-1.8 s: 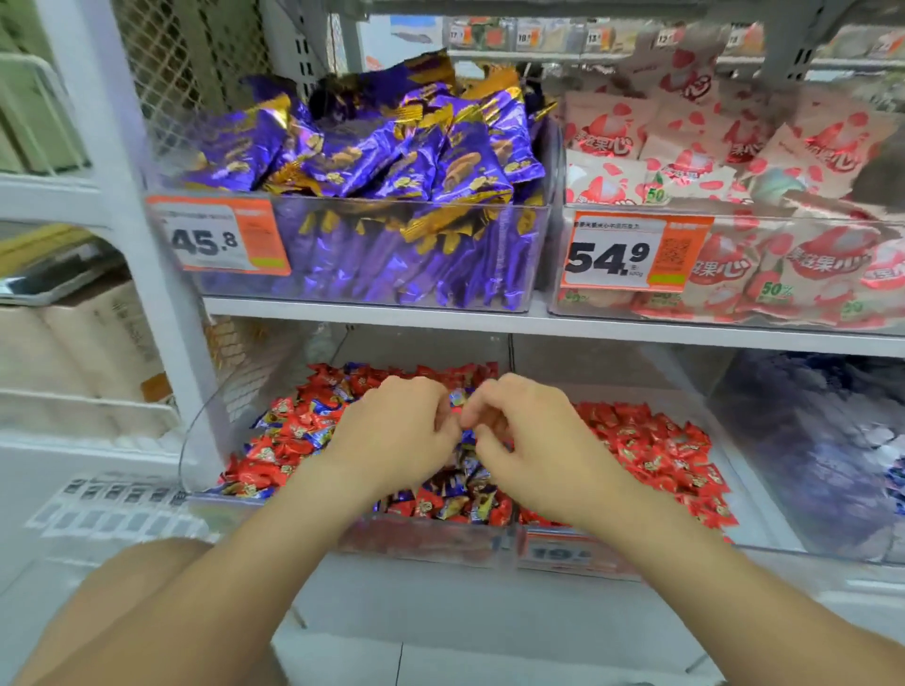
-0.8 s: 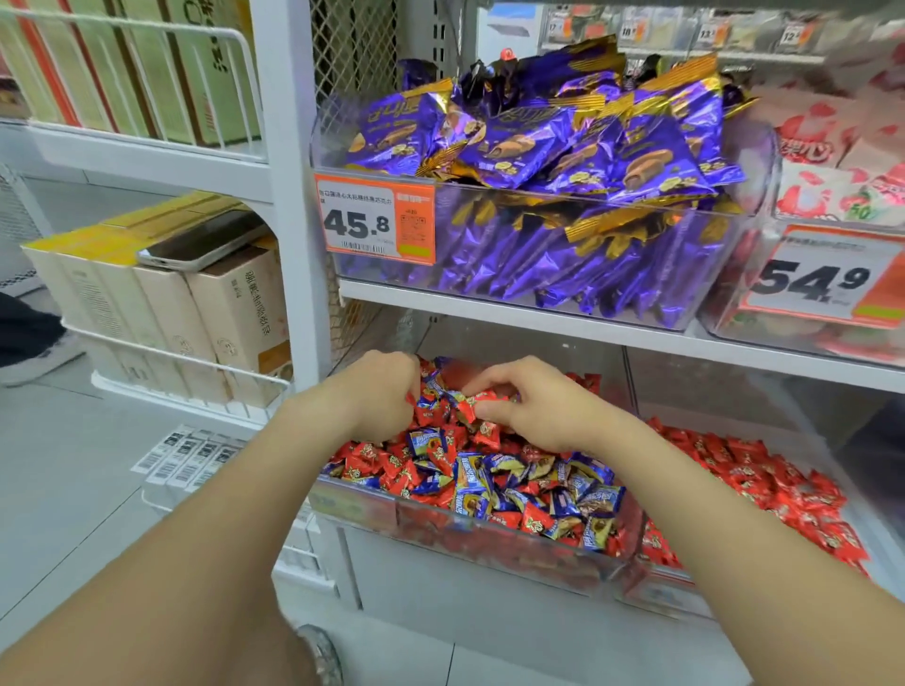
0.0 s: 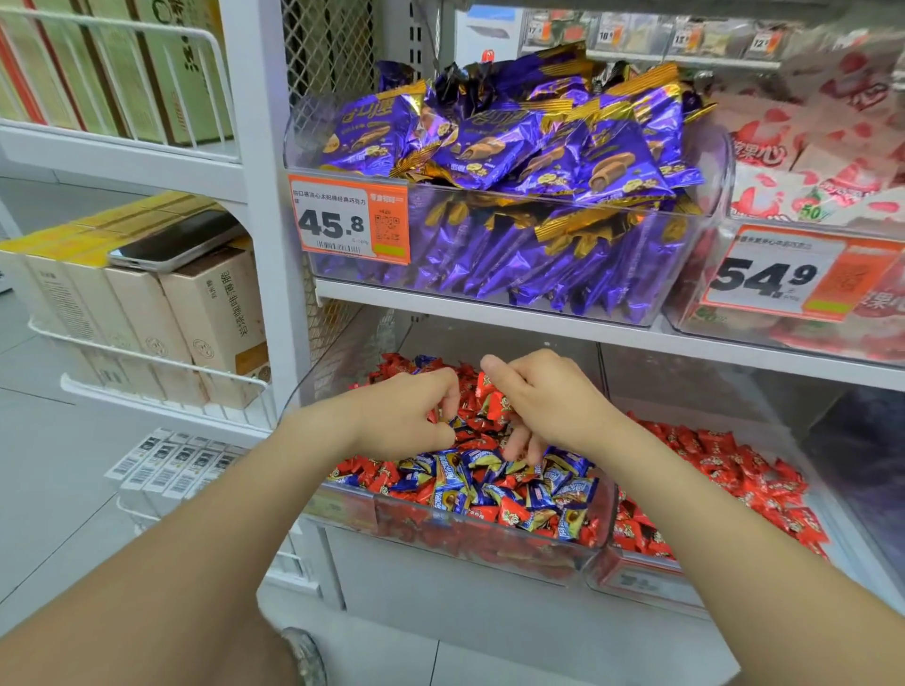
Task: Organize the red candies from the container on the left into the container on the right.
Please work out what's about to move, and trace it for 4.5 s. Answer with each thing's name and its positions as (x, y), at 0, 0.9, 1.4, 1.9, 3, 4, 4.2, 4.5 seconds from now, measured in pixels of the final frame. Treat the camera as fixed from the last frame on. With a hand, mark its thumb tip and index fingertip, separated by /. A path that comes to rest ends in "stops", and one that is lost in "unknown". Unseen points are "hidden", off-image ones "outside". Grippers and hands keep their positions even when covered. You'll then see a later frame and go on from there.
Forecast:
handful of red candies: (492, 400) (545, 405) hidden hidden hidden hidden (521, 405) (639, 449)
handful of red candies: hidden (478, 423) hidden hidden (458, 425) (453, 409) (456, 400) (529, 409)
left hand: (449, 435)/(451, 419) (490, 441)/(486, 424) (472, 367)/(430, 401) (469, 458)/(446, 422) (464, 438)/(472, 433) (469, 426)/(462, 424) (473, 414)/(466, 409) (565, 420)/(551, 423)
right hand: (485, 363)/(524, 405) (544, 383)/(528, 397) (506, 393)/(511, 407) (504, 399)/(522, 412) (519, 437)/(544, 420) (496, 459)/(510, 438) (499, 414)/(513, 414) (591, 418)/(614, 460)

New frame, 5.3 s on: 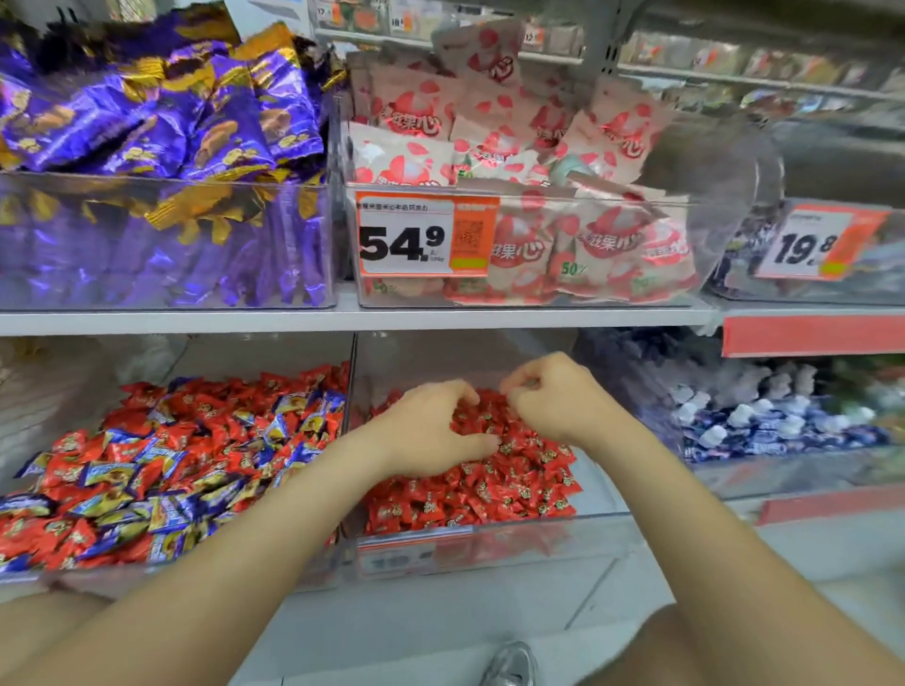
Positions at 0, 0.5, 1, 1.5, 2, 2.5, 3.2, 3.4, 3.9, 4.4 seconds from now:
handful of red candies: hidden hidden hidden (203, 437) hidden hidden (284, 421) hidden hidden hidden
left hand: (497, 439)/(480, 405) (320, 427)/(320, 431) (169, 524)/(216, 484) (115, 467)/(164, 446) (222, 546)/(226, 536) (203, 453)/(212, 445) (252, 520)/(259, 504) (226, 465)/(220, 474) (199, 432)/(178, 434) (212, 448)/(211, 469)
right hand: (525, 390)/(505, 402) (359, 427)/(330, 436) (239, 540)/(219, 526) (214, 419)/(188, 435) (262, 438)/(246, 476) (236, 453)/(249, 447) (265, 434)/(246, 453) (286, 541)/(280, 507) (265, 470)/(277, 417) (289, 515)/(297, 498)

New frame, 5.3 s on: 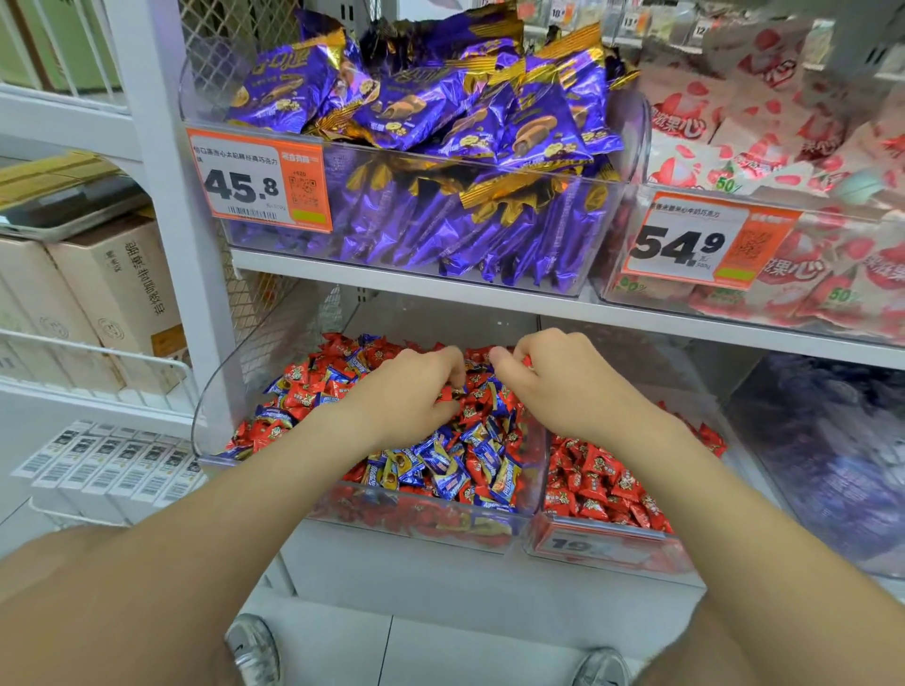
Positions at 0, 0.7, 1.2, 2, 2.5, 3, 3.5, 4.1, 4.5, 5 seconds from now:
handful of red candies: (450, 392) (428, 388) (412, 385) hidden hidden hidden hidden hidden hidden hidden
heap of red and blue candies: hidden hidden hidden hidden hidden hidden (384, 434) (404, 363) (410, 374) (392, 367)
left hand: (461, 401)/(452, 385) (423, 359)/(389, 392) (432, 395)/(426, 395) (599, 443)/(639, 431) (580, 414)/(577, 402) (342, 417)/(304, 412) (344, 474)/(342, 410) (393, 417)/(374, 347) (354, 398)/(388, 333) (342, 357)/(370, 313)
right hand: (496, 351)/(539, 390) (455, 400)/(489, 392) (447, 394)/(443, 396) (668, 498)/(653, 423) (615, 445)/(600, 390) (475, 433)/(475, 433) (399, 482)/(422, 421) (414, 398)/(427, 375) (441, 390)/(454, 356) (435, 378)/(419, 352)

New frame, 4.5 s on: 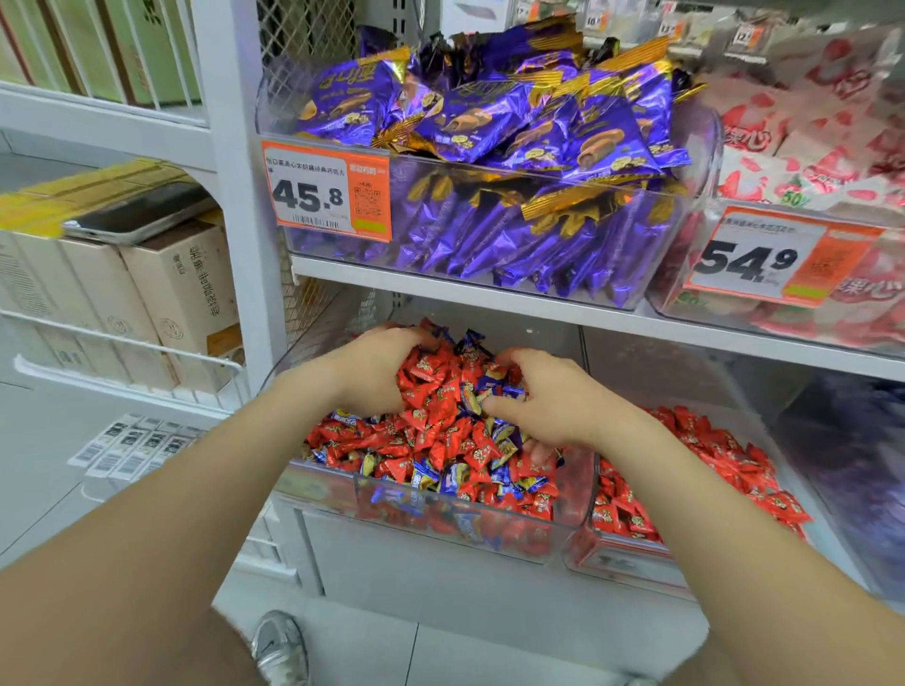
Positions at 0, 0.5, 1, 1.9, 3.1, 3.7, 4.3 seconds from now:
handful of red candies: hidden hidden hidden (446, 375) (689, 452) hidden hidden
handful of red candies: hidden hidden hidden (404, 396) (582, 402) hidden hidden
left hand: (397, 403)/(430, 340) (387, 362)/(414, 320) (372, 382)/(413, 366) (405, 457)/(417, 378) (582, 423)/(624, 409) (578, 390)/(579, 401) (454, 488)/(459, 414)
right hand: (486, 399)/(497, 365) (481, 386)/(464, 360) (471, 339)/(457, 348) (440, 372)/(433, 365) (669, 416)/(666, 419) (662, 421)/(617, 431) (471, 449)/(481, 421)

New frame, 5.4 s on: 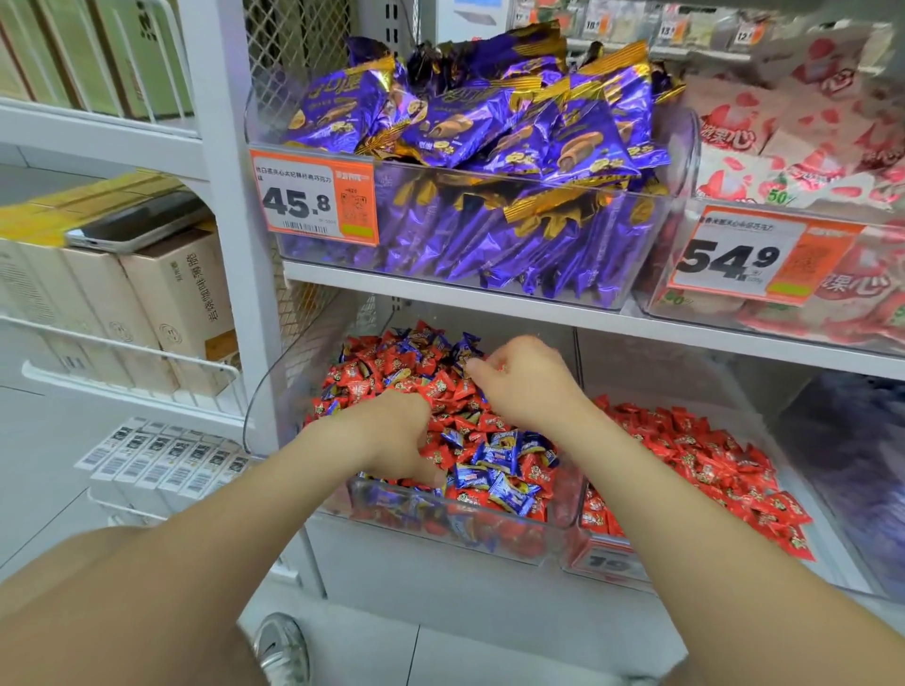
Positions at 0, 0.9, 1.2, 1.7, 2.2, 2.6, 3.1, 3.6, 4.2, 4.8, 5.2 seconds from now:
handful of red candies: hidden (472, 368) (479, 381) (482, 407) (469, 412) (515, 381) (678, 443) hidden hidden hidden hidden
handful of red candies: hidden hidden hidden hidden (436, 415) (451, 366) (632, 405) hidden hidden hidden hidden
left hand: (448, 479)/(408, 452) (409, 435)/(413, 407) (404, 440)/(393, 420) (443, 401)/(398, 407) (437, 429)/(430, 413) (464, 376)/(446, 393) (649, 418)/(627, 411) (707, 466)/(709, 432) (428, 445)/(467, 419) (413, 464)/(443, 427) (418, 421)/(429, 385)
right hand: (484, 364)/(501, 398) (461, 363)/(459, 372) (444, 376)/(469, 404) (457, 434)/(488, 401) (455, 422)/(470, 414) (509, 364)/(520, 405) (673, 449)/(645, 396) (771, 433)/(733, 428) (537, 467)/(516, 451) (517, 405)/(503, 402) (450, 433)/(489, 421)

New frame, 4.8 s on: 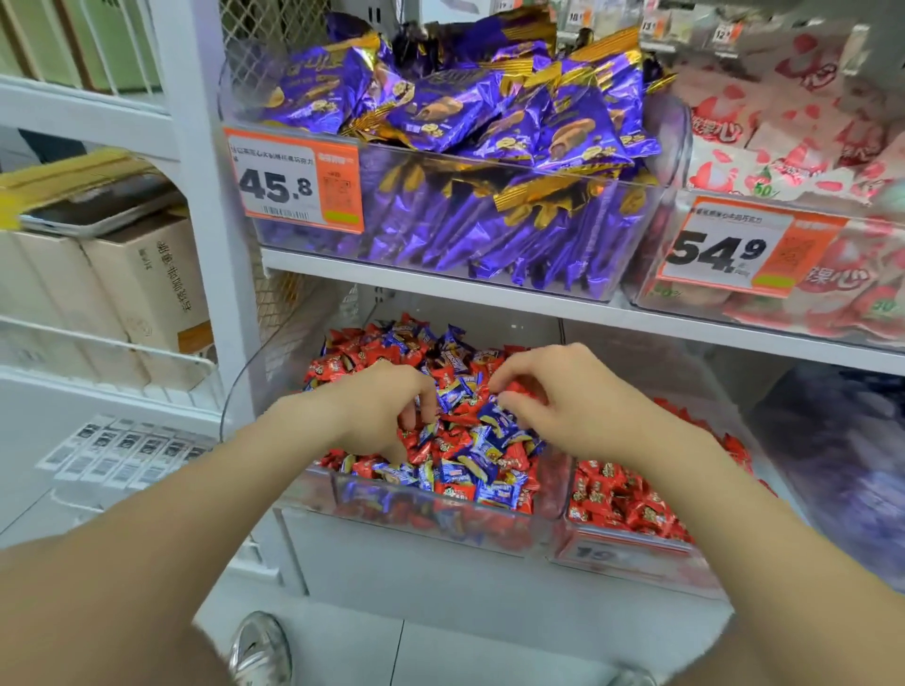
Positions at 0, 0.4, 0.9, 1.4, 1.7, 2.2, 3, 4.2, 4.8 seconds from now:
handful of red candies: hidden hidden (451, 409) (458, 404) (463, 401) (470, 395) (548, 374) hidden hidden
handful of red candies: hidden hidden hidden hidden hidden (419, 415) (450, 376) hidden hidden
left hand: (399, 459)/(429, 420) (403, 415)/(415, 378) (393, 384)/(381, 399) (406, 446)/(392, 436) (398, 439)/(382, 426) (417, 439)/(415, 415) (474, 371)/(462, 394) (424, 415)/(470, 420) (424, 474)/(450, 436)
right hand: (504, 398)/(490, 395) (436, 426)/(475, 414) (439, 418)/(458, 433) (450, 401)/(448, 423) (427, 465)/(456, 439) (456, 398)/(460, 378) (533, 366)/(535, 393) (545, 437)/(519, 432) (474, 450)/(474, 455)

